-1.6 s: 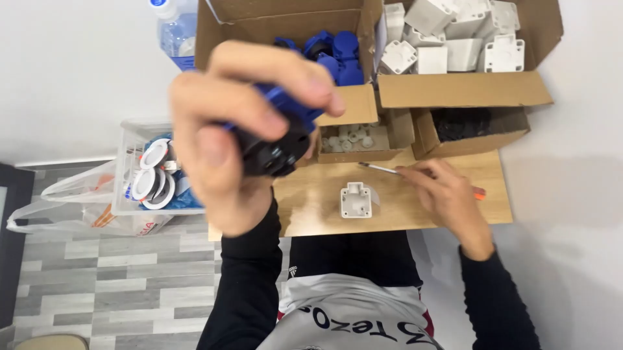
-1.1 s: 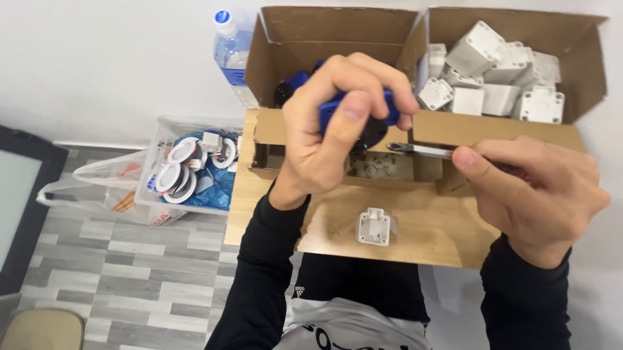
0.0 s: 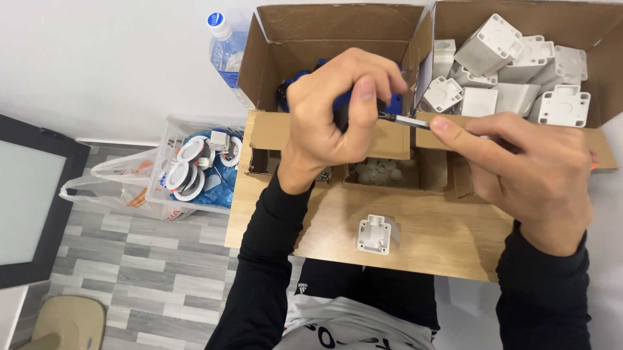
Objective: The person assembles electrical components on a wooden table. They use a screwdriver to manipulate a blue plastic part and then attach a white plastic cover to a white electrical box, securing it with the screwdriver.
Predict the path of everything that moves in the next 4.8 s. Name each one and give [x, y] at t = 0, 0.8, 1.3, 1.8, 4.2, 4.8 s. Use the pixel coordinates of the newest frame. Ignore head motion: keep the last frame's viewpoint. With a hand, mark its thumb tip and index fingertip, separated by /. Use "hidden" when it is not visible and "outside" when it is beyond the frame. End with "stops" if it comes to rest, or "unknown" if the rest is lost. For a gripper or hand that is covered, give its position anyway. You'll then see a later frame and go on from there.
blue flip-lid socket with black back: [362, 105] [368, 100] [362, 105] [339, 102] hidden [434, 97]
orange-handled screwdriver: [487, 136] [513, 136] [477, 148] [476, 147] [585, 97] [587, 129]
left hand: [369, 74]/[382, 98] [379, 59]/[389, 97] [364, 77]/[379, 106] [331, 67]/[359, 94] unknown
right hand: [488, 117]/[437, 125] [459, 107]/[447, 131] [445, 131]/[415, 133] [466, 124]/[423, 129] [574, 92]/[571, 80] [518, 111]/[559, 74]

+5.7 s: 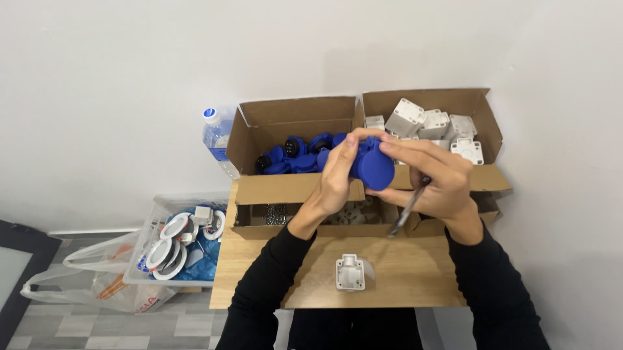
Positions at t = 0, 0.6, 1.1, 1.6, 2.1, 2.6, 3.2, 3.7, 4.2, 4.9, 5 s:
blue flip-lid socket with black back: [370, 164] [375, 167] [371, 179] [369, 167] [369, 175] [368, 176] [371, 176] [375, 170] [369, 155] [352, 145] [336, 140]
orange-handled screwdriver: [421, 189] [451, 155] [420, 208] [443, 180] [426, 204] [435, 207] [428, 205] [426, 202] [446, 190] [428, 184] [421, 193]
left hand: [348, 135]/[389, 134] [355, 141]/[399, 142] [353, 143]/[399, 145] [350, 141]/[395, 144] [350, 147]/[392, 145] [351, 155]/[394, 156] [355, 151]/[397, 148] [374, 172]/[396, 130] [383, 171]/[372, 126] [360, 163]/[362, 127] [349, 157]/[342, 113]
right hand: [372, 183]/[383, 148] [429, 136]/[417, 175] [364, 204]/[387, 165] [415, 182]/[393, 161] [367, 211]/[387, 159] [389, 215]/[392, 166] [375, 213]/[395, 157] [376, 187]/[393, 149] [399, 169]/[402, 138] [386, 164]/[390, 142] [379, 178]/[380, 155]

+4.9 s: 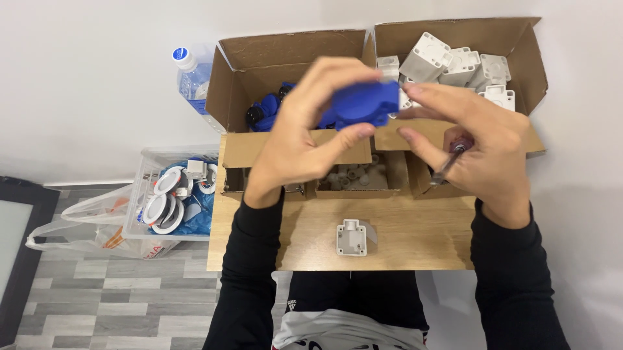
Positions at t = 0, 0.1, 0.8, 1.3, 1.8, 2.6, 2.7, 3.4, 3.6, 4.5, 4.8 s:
blue flip-lid socket with black back: [363, 104] [341, 96] [255, 52] [249, 86] [258, 99] [258, 99] [258, 99] [258, 99] [258, 99] hidden hidden
orange-handled screwdriver: [456, 153] [445, 162] [361, 234] [371, 225] [422, 188] [452, 199] [453, 199] [412, 243] [414, 220] [417, 209] [417, 209]
white plastic electrical box: [351, 238] [351, 238] [343, 241] [346, 232] [385, 166] [412, 157] [411, 156] [374, 139] [364, 181] [335, 221] [335, 221]
thin translucent white plastic piece: [372, 233] [372, 233] [372, 233] [372, 233] [372, 233] [372, 233] [372, 233] [372, 233] [372, 233] [342, 212] [357, 234]
left hand: [372, 126]/[377, 75] [357, 117]/[349, 55] [227, 43]/[257, 27] [271, 95]/[270, 79] [356, 140]/[362, 97] [372, 168]/[416, 103] [373, 169]/[413, 100] [366, 152]/[366, 100] [358, 194]/[357, 149] [345, 238]/[329, 205] [346, 238]/[331, 206]
right hand: [403, 124]/[412, 96] [393, 141]/[396, 113] [348, 263]/[337, 240] [357, 249]/[345, 224] [370, 201]/[387, 140] [374, 186]/[422, 126] [376, 188]/[426, 128] [399, 245]/[376, 231] [411, 229]/[381, 210] [366, 261]/[371, 239] [398, 255]/[393, 259]

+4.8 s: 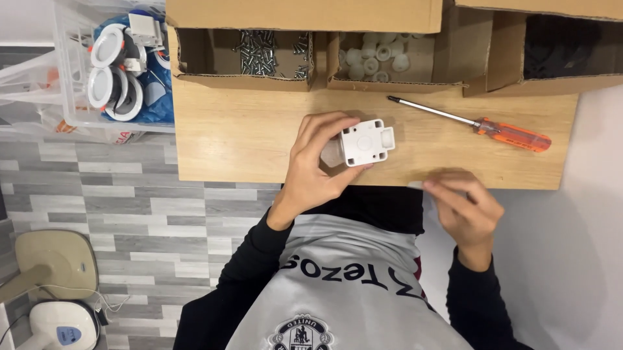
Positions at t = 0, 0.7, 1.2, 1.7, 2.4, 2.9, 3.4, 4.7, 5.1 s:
white plastic electrical box: [364, 143] [365, 144] [366, 143] [366, 143] [366, 143] [361, 143] [359, 144] [362, 141] [379, 152]
thin translucent white plastic piece: [417, 185] [363, 147] [370, 144] [374, 144] [370, 144] [351, 120] [340, 123] [400, 142] [444, 148]
left hand: [371, 161]/[357, 116] [371, 163]/[364, 120] [372, 162]/[364, 117] [373, 160]/[364, 117] [372, 162]/[363, 117] [367, 163]/[349, 113] [369, 163]/[348, 112] [370, 164]/[357, 112] [387, 177]/[378, 126]
right hand: [428, 178]/[423, 184] [383, 147]/[375, 144] [383, 150]/[374, 149] [382, 147]/[373, 145] [379, 153]/[370, 150] [371, 122]/[363, 118] [365, 120]/[357, 116] [415, 116]/[410, 110] [435, 134]/[442, 123]

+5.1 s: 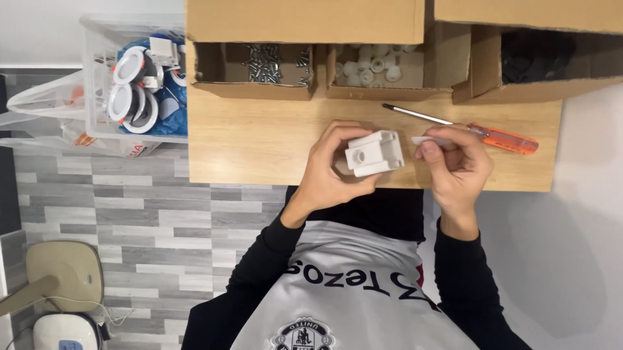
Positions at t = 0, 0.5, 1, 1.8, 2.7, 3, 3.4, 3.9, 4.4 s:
white plastic electrical box: [374, 154] [387, 154] [382, 155] stops
thin translucent white plastic piece: [426, 141] [416, 152] [390, 151] [375, 155] [378, 155] [379, 156] [377, 154] [377, 152] hidden
left hand: [382, 177]/[372, 129] [383, 172]/[377, 135] [375, 169]/[384, 131] stops
right hand: [427, 138]/[433, 128] [418, 145]/[416, 141] [393, 146]/[387, 142] [384, 145]/[378, 143] [385, 142]/[379, 139] [383, 145]/[377, 143] [386, 144]/[380, 140] stops

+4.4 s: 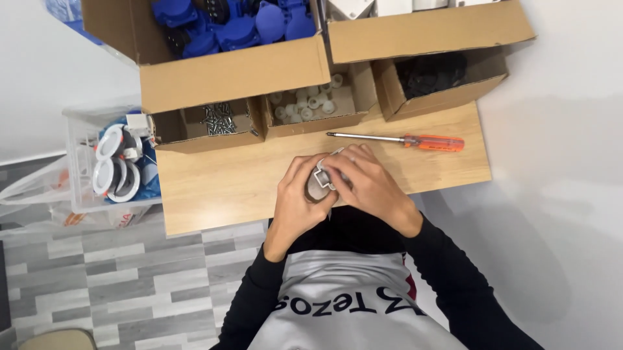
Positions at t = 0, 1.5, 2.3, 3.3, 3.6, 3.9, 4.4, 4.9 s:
white plastic electrical box: [330, 173] outside hidden hidden hidden hidden hidden hidden
thin translucent white plastic piece: hidden [348, 160] [337, 153] [350, 160] stops
assembled white box with blue socket: hidden hidden [136, 146] [168, 143] [177, 142] [114, 184] [296, 198] [314, 181]
left hand: [336, 189]/[328, 155] [352, 5]/outside [99, 155]/[97, 157] [192, 120]/[191, 118] [188, 145]/[166, 139] [110, 184]/[96, 177] [305, 213]/[294, 185] [323, 185]/[325, 165]
right hand: [330, 163]/[322, 159] [353, 167]/[349, 167] [305, 189]/[300, 185] [286, 196]/[288, 187] [286, 196]/[289, 184] [296, 202]/[298, 187] [309, 219]/[307, 170] [318, 193]/[319, 154]

